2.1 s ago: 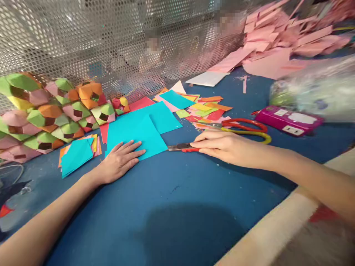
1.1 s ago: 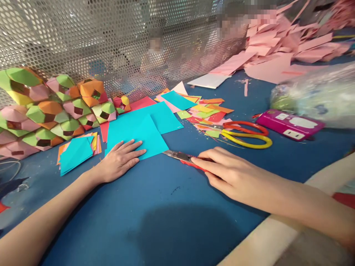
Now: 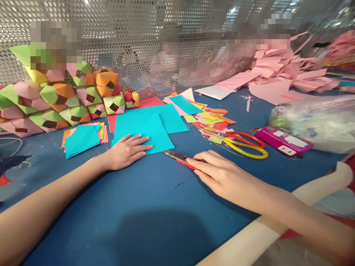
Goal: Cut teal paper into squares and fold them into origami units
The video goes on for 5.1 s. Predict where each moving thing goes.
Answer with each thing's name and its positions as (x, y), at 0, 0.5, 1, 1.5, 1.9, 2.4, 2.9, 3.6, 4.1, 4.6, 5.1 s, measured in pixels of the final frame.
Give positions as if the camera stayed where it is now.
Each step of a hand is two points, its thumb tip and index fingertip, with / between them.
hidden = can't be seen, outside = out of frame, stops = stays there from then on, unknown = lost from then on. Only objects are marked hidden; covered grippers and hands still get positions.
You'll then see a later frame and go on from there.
red utility knife: (185, 161) (180, 162) (177, 164) (174, 165) (170, 166) (168, 167) (166, 166) (163, 167) (159, 169) (155, 171) (150, 172)
right hand: (197, 171)/(183, 165) (193, 174)/(178, 165) (189, 176)/(176, 166) (186, 178)/(172, 167) (183, 179)/(170, 168) (179, 179)/(166, 170) (177, 180)/(164, 169) (175, 182)/(162, 172) (171, 184)/(158, 173) (164, 184)/(151, 175) (159, 186)/(148, 176)

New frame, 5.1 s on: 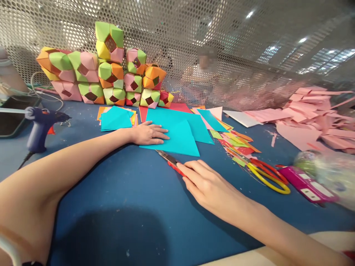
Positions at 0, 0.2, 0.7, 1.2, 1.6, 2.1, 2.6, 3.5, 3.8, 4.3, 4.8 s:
red utility knife: (176, 165) (174, 164) (170, 164) (168, 164) (167, 164) (163, 163) (160, 163) (156, 176) (156, 176) (157, 173) (212, 130)
creased teal paper sheet: (174, 139) (174, 139) (174, 139) (174, 139) (174, 139) (174, 139) (174, 139) (175, 137) (175, 136) (178, 137) (191, 132)
teal rectangular paper strip: hidden hidden hidden hidden hidden hidden hidden hidden hidden (173, 123) (167, 115)
left hand: (163, 144)/(169, 140) (163, 144)/(169, 141) (164, 144)/(170, 140) (163, 144)/(169, 140) (163, 145)/(170, 141) (163, 145)/(170, 141) (163, 145)/(171, 141) (163, 140)/(169, 133) (161, 133)/(170, 128) (157, 124)/(162, 117) (155, 116)/(157, 109)
right hand: (187, 179)/(175, 167) (185, 179)/(173, 167) (180, 179)/(170, 169) (177, 178)/(167, 167) (176, 178)/(166, 166) (173, 177)/(164, 165) (169, 177)/(158, 166) (199, 142)/(195, 134) (198, 141)/(193, 132) (174, 178)/(166, 172) (214, 134)/(213, 133)

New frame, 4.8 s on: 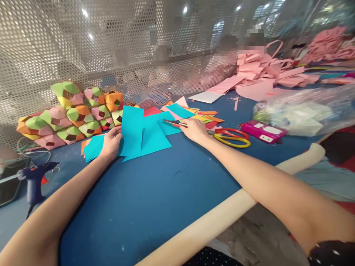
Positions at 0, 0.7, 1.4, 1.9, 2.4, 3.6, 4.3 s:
creased teal paper sheet: (152, 140) (152, 140) (152, 140) (152, 140) (152, 140) (152, 139) (149, 133)
teal rectangular paper strip: (131, 132) (150, 140) (150, 128) (177, 106) (179, 110) (179, 113) (179, 113)
left hand: (124, 136)/(125, 128) (140, 143)/(139, 135) (148, 145)/(140, 134) (153, 149)/(152, 142) (155, 157)/(159, 151) (154, 157)/(145, 135) (144, 144)/(138, 139)
right hand: (180, 126)/(179, 126) (161, 131)/(162, 137) (157, 134)/(164, 139) (177, 103)/(179, 100) (176, 100)/(176, 98) (150, 113)/(144, 115) (147, 131)/(144, 119)

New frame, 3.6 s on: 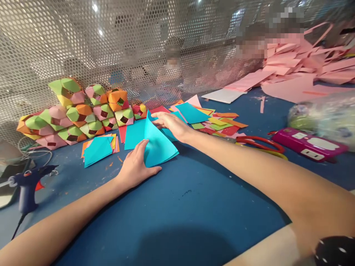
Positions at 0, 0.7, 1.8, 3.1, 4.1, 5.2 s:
creased teal paper sheet: (157, 146) (154, 139) (148, 142) (151, 145) (151, 160) (157, 159)
left hand: (159, 167)/(149, 141) (147, 152)/(142, 144) (129, 141)/(127, 141) (132, 147)/(131, 140) (131, 154)/(134, 147) (131, 171)/(133, 173)
right hand: (157, 115)/(149, 117) (152, 136)/(150, 121) (161, 132)/(166, 129) (163, 135)/(166, 133) (182, 156)/(169, 162) (185, 162)/(180, 167)

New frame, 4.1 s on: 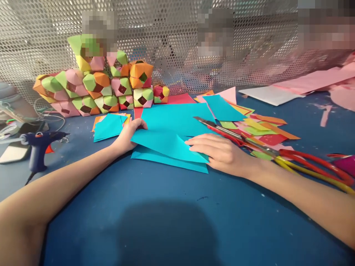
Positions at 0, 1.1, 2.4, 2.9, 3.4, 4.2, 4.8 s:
left hand: (143, 137)/(148, 130) (141, 155)/(142, 158) (138, 153)/(142, 156) (138, 154)/(143, 156) (136, 148)/(140, 156) (143, 157)/(146, 159) (163, 183)/(153, 164)
right hand: (204, 153)/(186, 156) (206, 161)/(197, 164) unknown

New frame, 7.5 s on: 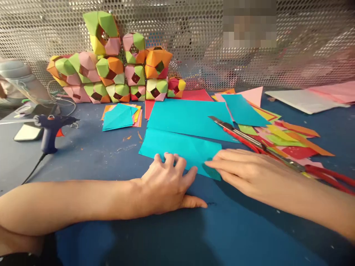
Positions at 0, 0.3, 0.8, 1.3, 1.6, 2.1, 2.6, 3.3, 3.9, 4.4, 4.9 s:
creased teal paper sheet: (180, 151) (173, 148) (175, 151) (175, 152) (175, 150) (174, 151) (174, 152) (176, 150) (171, 149) (174, 153) (176, 151)
left hand: (208, 210)/(189, 170) (207, 211)/(188, 169) (207, 209)/(189, 168) (206, 210)/(190, 168) (206, 209)/(189, 168) (207, 209)/(190, 168) (206, 209)/(189, 169) (203, 205)/(188, 169) stops

